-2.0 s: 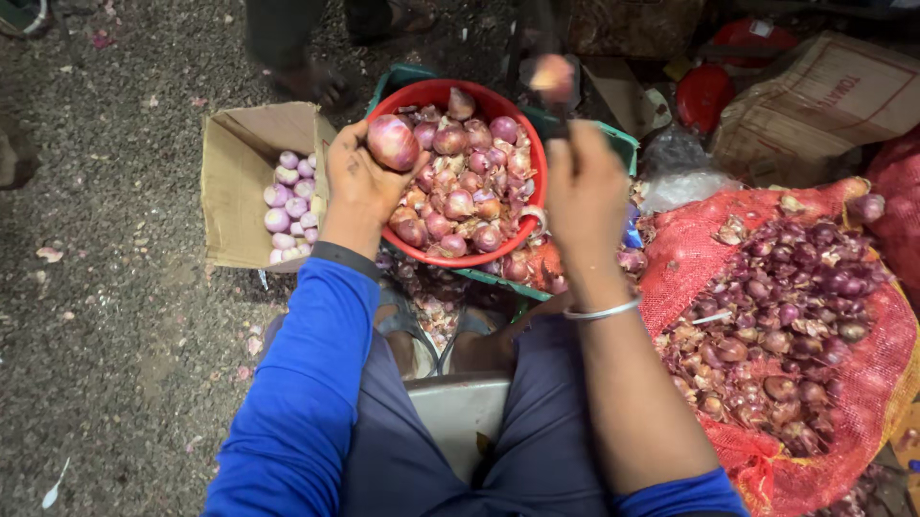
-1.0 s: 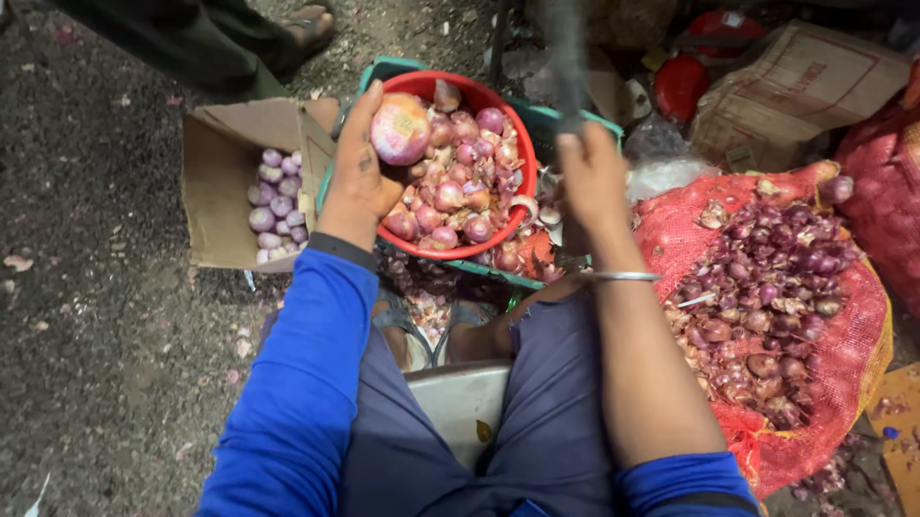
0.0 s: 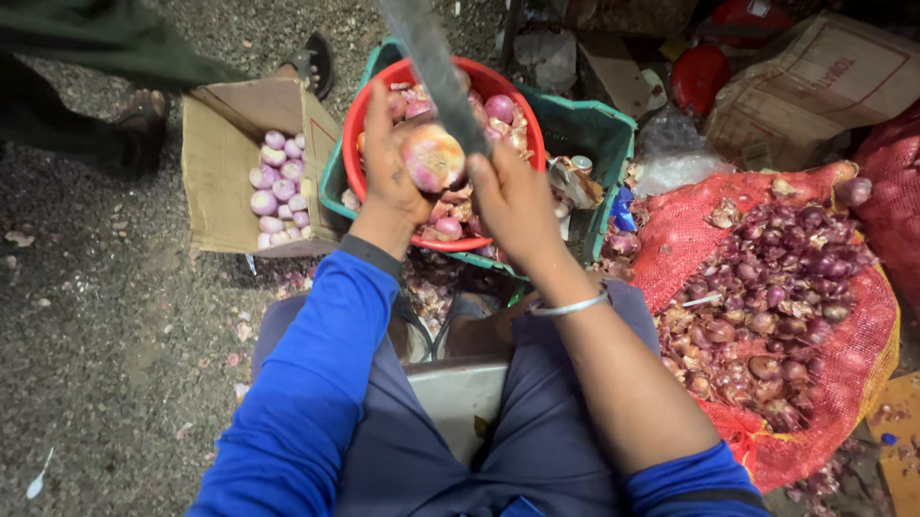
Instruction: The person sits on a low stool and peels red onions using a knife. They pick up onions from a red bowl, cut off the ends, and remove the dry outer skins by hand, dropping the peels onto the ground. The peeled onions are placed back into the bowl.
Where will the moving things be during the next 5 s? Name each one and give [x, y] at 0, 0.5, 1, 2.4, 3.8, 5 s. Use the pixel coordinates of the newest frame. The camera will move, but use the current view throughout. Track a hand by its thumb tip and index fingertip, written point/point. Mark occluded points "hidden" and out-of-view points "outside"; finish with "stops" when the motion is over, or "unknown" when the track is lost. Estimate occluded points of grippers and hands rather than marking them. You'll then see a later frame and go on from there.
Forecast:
long knife with wooden handle: [453, 103] [427, 113] [422, 109] [514, 81] [465, 98] [520, 94]
large red onion: [431, 157] [412, 142] [424, 149] [436, 114] [453, 144] [467, 137]
left hand: [370, 84]/[439, 98] [353, 104]/[403, 97] [388, 93]/[436, 100] [404, 81]/[448, 93] [484, 185]/[463, 114] [452, 131]/[479, 107]
right hand: [471, 161]/[483, 172] [443, 173]/[438, 191] [446, 167]/[449, 193] [526, 150]/[533, 135] [487, 161]/[494, 141] [497, 151]/[513, 131]

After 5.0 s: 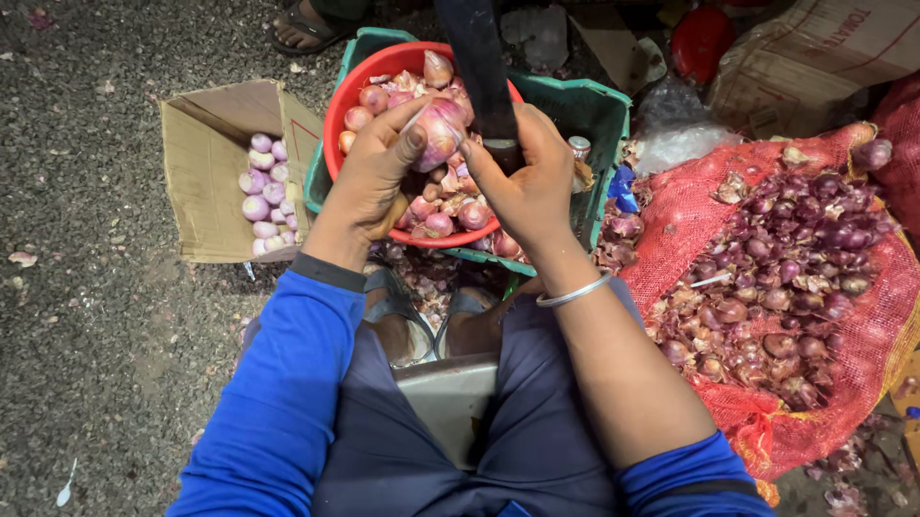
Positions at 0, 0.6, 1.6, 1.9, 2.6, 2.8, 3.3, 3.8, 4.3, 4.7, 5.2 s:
long knife with wooden handle: [486, 83] [468, 89] [514, 87] [581, 76] [416, 98] [423, 91] [474, 77] [499, 86] [581, 74] [496, 56] [448, 53]
large red onion: [434, 134] [434, 140] [448, 156] [441, 163] [412, 113] [414, 115] [415, 113] [443, 135] [447, 143] [433, 124] [436, 139]
left hand: [413, 129]/[448, 99] [408, 123]/[449, 121] [456, 157]/[469, 129] [450, 189]/[466, 126] [423, 146]/[390, 79] [427, 146]/[386, 81] [429, 148]/[381, 80] [453, 166]/[422, 106] [408, 159]/[431, 105] [420, 133]/[423, 86] [449, 142]/[448, 102]
right hand: [467, 147]/[483, 124] [463, 153]/[470, 125] [498, 137]/[500, 120] [544, 106]/[545, 102] [461, 152]/[470, 129] [466, 148]/[476, 126] [481, 128]/[494, 99] [489, 126]/[500, 120] [551, 102]/[565, 100] [479, 128]/[510, 83] [469, 148]/[479, 134]

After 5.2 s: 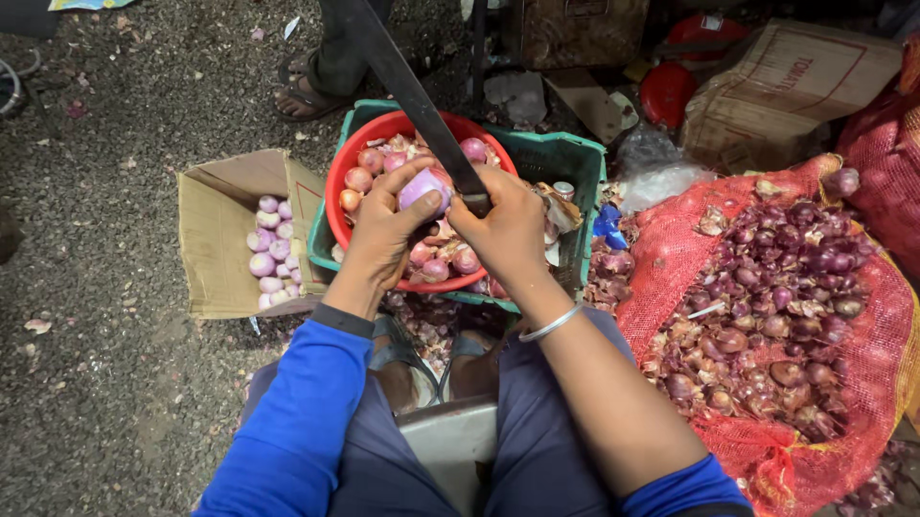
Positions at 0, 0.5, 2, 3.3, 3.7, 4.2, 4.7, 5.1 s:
long knife with wooden handle: [428, 122] [467, 110] [632, 116] [559, 127] [547, 122] [513, 126] [419, 154] [471, 144]
large red onion: [424, 194] [436, 198] [367, 174] hidden hidden hidden hidden hidden
red onion with orange-tinged skin: hidden hidden hidden hidden hidden [412, 155] [403, 258] [428, 229]
left hand: [435, 196]/[433, 162] [447, 208]/[447, 167] [330, 166]/[371, 156] [360, 196]/[352, 190] [382, 221]/[373, 209] [395, 150]/[406, 135] [350, 228]/[372, 228] [407, 229]/[404, 210]
right hand: [453, 200]/[461, 187] [478, 184]/[493, 177] [577, 149]/[587, 146] [530, 168]/[539, 152] [521, 173]/[530, 146] [493, 200]/[503, 148] [397, 300]/[428, 233] [428, 260]/[463, 181]

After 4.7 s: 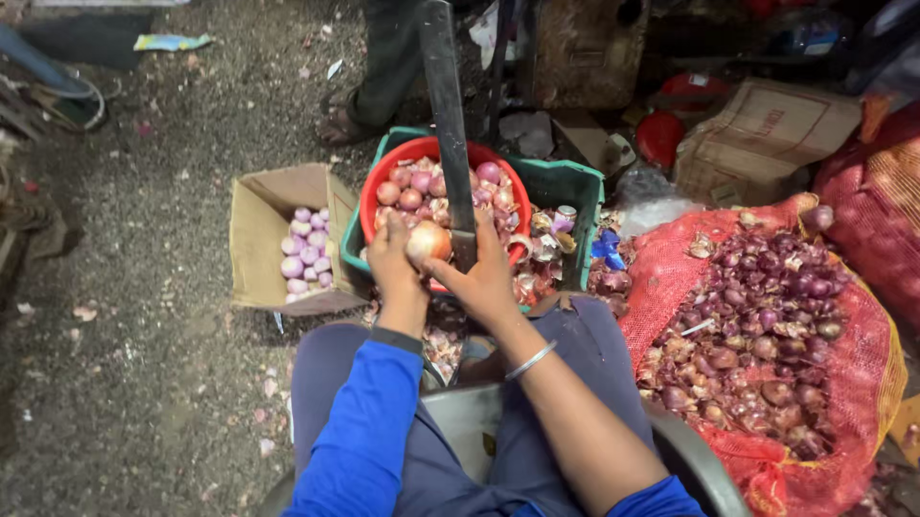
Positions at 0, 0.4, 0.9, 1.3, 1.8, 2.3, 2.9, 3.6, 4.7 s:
long knife with wooden handle: [453, 151] [491, 148] [512, 148] [534, 146] [434, 176] [435, 179] [424, 196] [476, 178] [438, 188]
red onion with orange-tinged skin: [428, 244] [450, 223] [441, 223] [416, 196] [413, 216] [418, 226] [414, 227] [404, 213] [413, 217]
left hand: [388, 215]/[405, 218] [433, 221]/[431, 207] [426, 194]/[451, 203] [390, 182]/[411, 171] [402, 192]/[423, 185] [392, 188]/[425, 183] [378, 200]/[404, 184] [372, 198]/[398, 187] [365, 178]/[422, 173]
right hand: [427, 264]/[455, 213] [454, 235]/[483, 178] [472, 216]/[492, 184] [512, 189]/[529, 178] [452, 228]/[446, 234] [449, 229]/[443, 235] [437, 244]/[425, 249] [507, 201]/[473, 218] [454, 228]/[458, 229]

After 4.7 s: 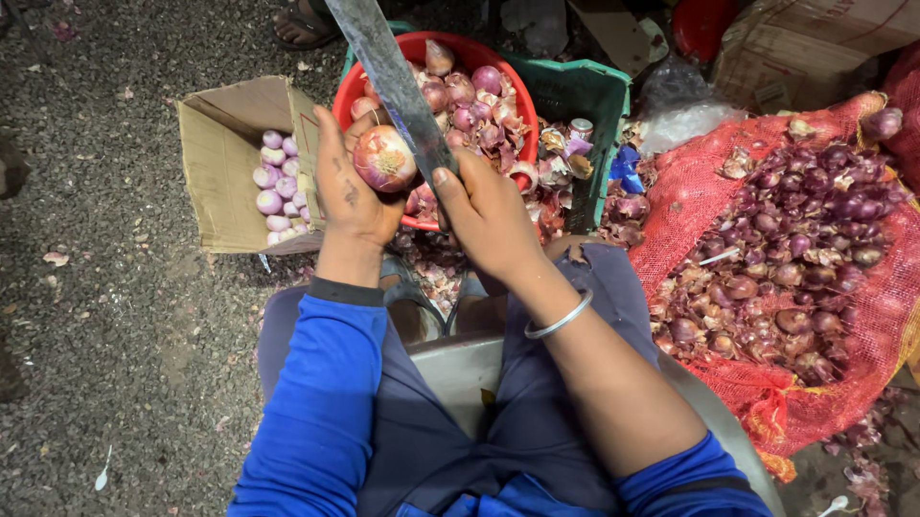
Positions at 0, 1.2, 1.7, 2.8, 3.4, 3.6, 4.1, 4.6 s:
long knife with wooden handle: [413, 115] [351, 131] [319, 141] [414, 103] [422, 104] [420, 102] [429, 87] [422, 102]
red onion with orange-tinged skin: [384, 157] [375, 170] [353, 155] [406, 131] [423, 141] stops
left hand: [311, 104]/[391, 92] [291, 140]/[368, 112] [271, 110]/[342, 93] [403, 128]/[405, 96] [451, 162]/[420, 113] [456, 161]/[411, 103] stops
right hand: [438, 173]/[444, 171] [397, 206]/[396, 193] [401, 223]/[409, 233] [462, 160]/[466, 141] [471, 158]/[472, 131] [471, 156]/[472, 135] [477, 148]/[481, 126] [470, 153]/[471, 133]

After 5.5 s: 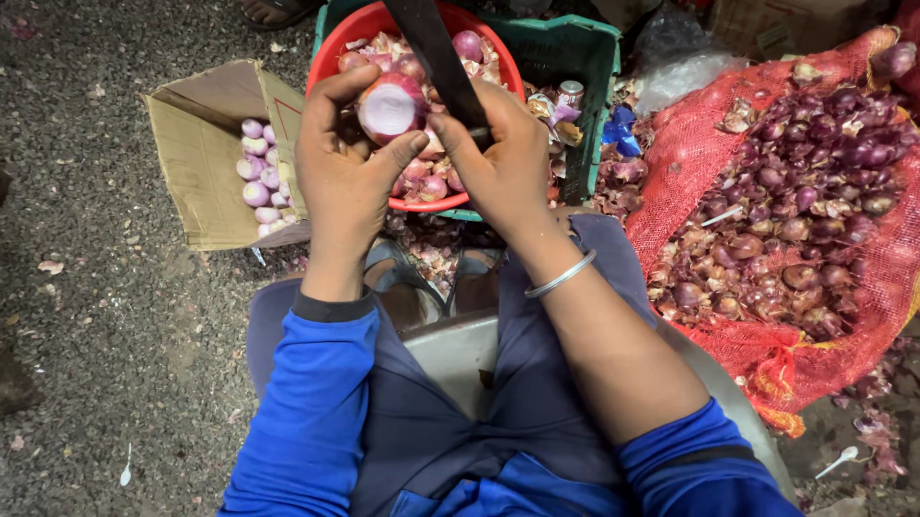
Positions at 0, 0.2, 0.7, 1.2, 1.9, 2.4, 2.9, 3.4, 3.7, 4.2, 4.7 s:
long knife with wooden handle: [446, 69] [463, 72] [470, 72] [488, 64] [456, 60] [346, 89] [398, 68] [320, 99] [360, 79] [421, 52] [410, 84]
red onion with orange-tinged skin: [391, 111] [399, 114] [410, 122] [425, 145] [369, 91] [365, 93] [372, 97] [355, 89] [361, 93] [365, 104] [398, 113]
left hand: [423, 138]/[371, 74] [429, 146]/[383, 79] [426, 150]/[400, 80] [432, 176]/[431, 103] [361, 108]/[350, 58] [363, 129]/[341, 74] [367, 112]/[353, 70] [332, 102]/[337, 70] [333, 110]/[345, 74] [347, 112]/[356, 65] [407, 137]/[386, 77]
right hand: [439, 120]/[448, 92] [445, 120]/[448, 107] [460, 111]/[470, 96] [478, 98]/[495, 90] [470, 99]/[481, 75] [432, 139]/[423, 107] [459, 123]/[452, 90] [430, 140]/[416, 110] [439, 128]/[431, 96] [464, 105]/[463, 74] [425, 136]/[441, 98]

